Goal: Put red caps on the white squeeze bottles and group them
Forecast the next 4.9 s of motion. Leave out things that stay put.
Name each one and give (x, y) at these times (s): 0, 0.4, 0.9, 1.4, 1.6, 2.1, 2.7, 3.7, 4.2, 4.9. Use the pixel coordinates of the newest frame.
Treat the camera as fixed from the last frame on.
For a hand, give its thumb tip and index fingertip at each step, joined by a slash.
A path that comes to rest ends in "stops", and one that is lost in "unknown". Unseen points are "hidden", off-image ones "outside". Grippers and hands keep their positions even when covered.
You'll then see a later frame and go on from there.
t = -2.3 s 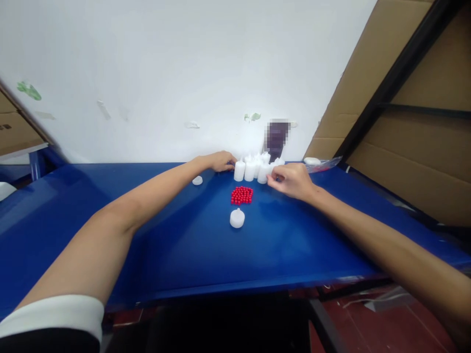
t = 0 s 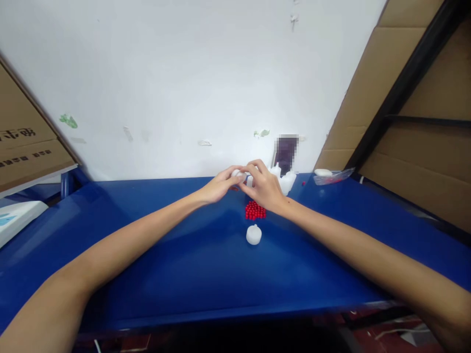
white nozzle lid: (237, 176) (205, 172) (209, 189) stops
small red cap: hidden hidden hidden hidden hidden (265, 204) (268, 201) (249, 226) stops
left hand: (245, 177)/(249, 172) (212, 179)/(210, 165) (213, 194)/(215, 183) (213, 195)/(219, 184) (212, 194)/(218, 184) (208, 185)/(213, 176) (253, 228)/(254, 220) (262, 244)/(247, 243) (261, 246)/(249, 243) (261, 248)/(254, 239)
right hand: (241, 181)/(239, 173) (259, 198)/(259, 199) (268, 218)/(260, 204) (271, 210)/(259, 199) (268, 208)/(258, 201) (268, 206)/(264, 206) (271, 206)/(268, 206) (256, 229)/(251, 232) (256, 229)/(250, 232) (255, 232)/(252, 238)

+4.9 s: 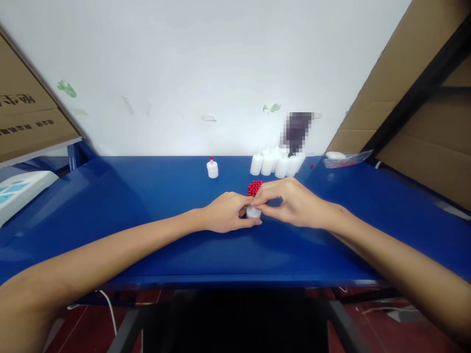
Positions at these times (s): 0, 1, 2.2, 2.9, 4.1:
white nozzle lid: (254, 211) (259, 199) (206, 160) (207, 157) (212, 159)
white nozzle lid: (256, 214) (256, 214) (261, 214) (264, 214) (270, 218)
small red cap: (252, 204) hidden (208, 153) (205, 149) (211, 151)
left hand: (262, 224)/(255, 216) (261, 208)/(261, 196) (211, 162)/(212, 156) (210, 158)/(210, 150) (215, 161)/(217, 155)
right hand: (257, 207)/(253, 214) (268, 197)/(267, 196) (256, 212)/(261, 208) (260, 207)/(277, 214) (265, 214)/(291, 218)

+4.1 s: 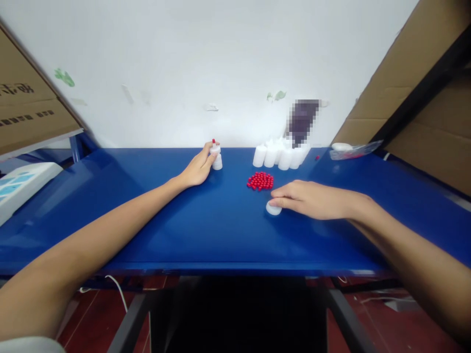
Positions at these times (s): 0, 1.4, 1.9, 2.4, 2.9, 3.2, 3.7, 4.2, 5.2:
white nozzle lid: (274, 208) (261, 207) (239, 159) (210, 137) (216, 146) stops
stack of white nozzle lids: hidden hidden hidden (286, 160) (286, 160) (286, 160) (287, 166) (289, 181) (282, 195)
white nozzle lid: hidden hidden hidden hidden hidden hidden (291, 156) (293, 170) (286, 184)
small red cap: hidden (266, 201) (246, 152) (208, 126) (214, 136) stops
left hand: (217, 153)/(220, 146) (229, 178)/(237, 160) (239, 168)/(247, 147) (213, 138)/(209, 131) (206, 141)/(203, 128) (246, 182)/(249, 180) (253, 195)/(260, 190) (255, 197)/(261, 190) (249, 191)/(257, 193)
right hand: (269, 204)/(294, 209) (260, 205)/(278, 209) (286, 165)/(284, 152) (296, 149)/(294, 136) (291, 157)/(288, 138) (293, 156)/(297, 132) (292, 155)/(288, 155) (286, 166)/(285, 171) (275, 178)/(276, 186)

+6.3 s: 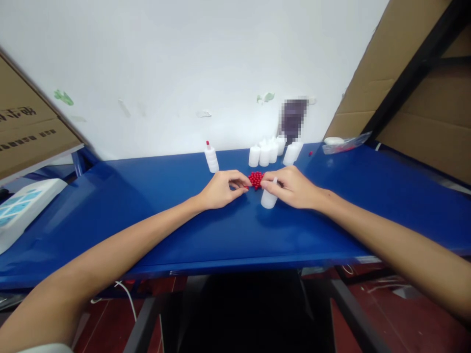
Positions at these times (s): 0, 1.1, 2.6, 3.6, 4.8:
stack of white nozzle lids: (269, 198) (269, 198) (267, 196) (260, 200) (262, 198)
white nozzle lid: (273, 186) (272, 186) (270, 185) hidden (233, 172)
small red cap: (248, 187) (274, 178) hidden hidden hidden
left hand: (249, 190)/(252, 188) (273, 178)/(286, 177) (258, 165)/(257, 152) (274, 189)/(272, 194) (233, 168)/(231, 168)
right hand: (261, 183)/(266, 193) (261, 183)/(267, 189) (267, 172)/(261, 190) (261, 190)/(267, 191) (254, 198)/(259, 190)

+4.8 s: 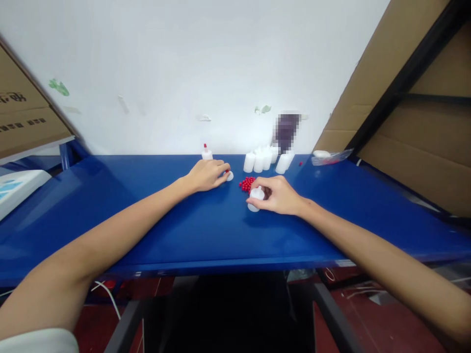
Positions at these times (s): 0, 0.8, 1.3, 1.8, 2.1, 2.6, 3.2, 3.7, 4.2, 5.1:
small red cap: hidden hidden (257, 171) (261, 172) (263, 173) (264, 179) hidden hidden hidden (256, 187)
left hand: (229, 172)/(227, 172) (250, 172)/(264, 180) (258, 172)/(266, 170) (262, 179)/(260, 183) (266, 180)/(273, 177) (267, 182)/(268, 180) (241, 183)/(248, 175) (230, 186)/(232, 179) (231, 186)/(232, 180) (264, 208)/(255, 205)
right hand: (247, 202)/(252, 195) (247, 206)/(250, 197) (250, 205)/(255, 199) (248, 206)/(255, 205) (248, 206)/(255, 201) (267, 185)/(264, 183) (268, 180)/(267, 186) (258, 188)/(259, 193) (259, 187)/(261, 193) (257, 189)/(263, 194)

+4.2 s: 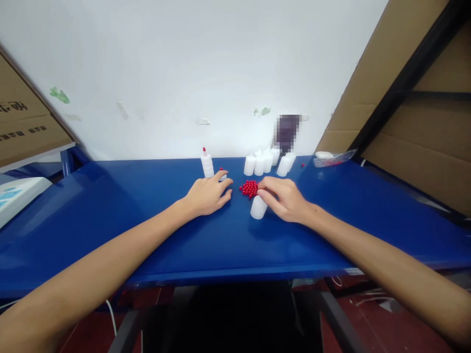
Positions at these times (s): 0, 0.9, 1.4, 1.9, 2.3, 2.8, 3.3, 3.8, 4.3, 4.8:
white nozzle lid: (261, 201) (259, 203) (259, 204) (259, 203) (260, 203) (265, 201) (220, 167) (221, 172) stops
small red cap: hidden (257, 192) (257, 192) (258, 193) (259, 194) hidden hidden hidden (219, 164) (219, 164)
left hand: (231, 190)/(232, 183) (266, 213)/(256, 210) (266, 215)/(260, 209) (265, 214)/(262, 205) (264, 215)/(264, 204) (265, 217)/(264, 205) (263, 219)/(268, 205) stops
right hand: (260, 192)/(261, 198) (258, 194)/(264, 199) (258, 196)/(267, 202) (259, 195)/(270, 202) (261, 195)/(274, 204) (266, 187)/(280, 195) (220, 161)/(227, 167) (219, 166)/(226, 171) (245, 181)/(244, 180) (246, 180)/(245, 183)

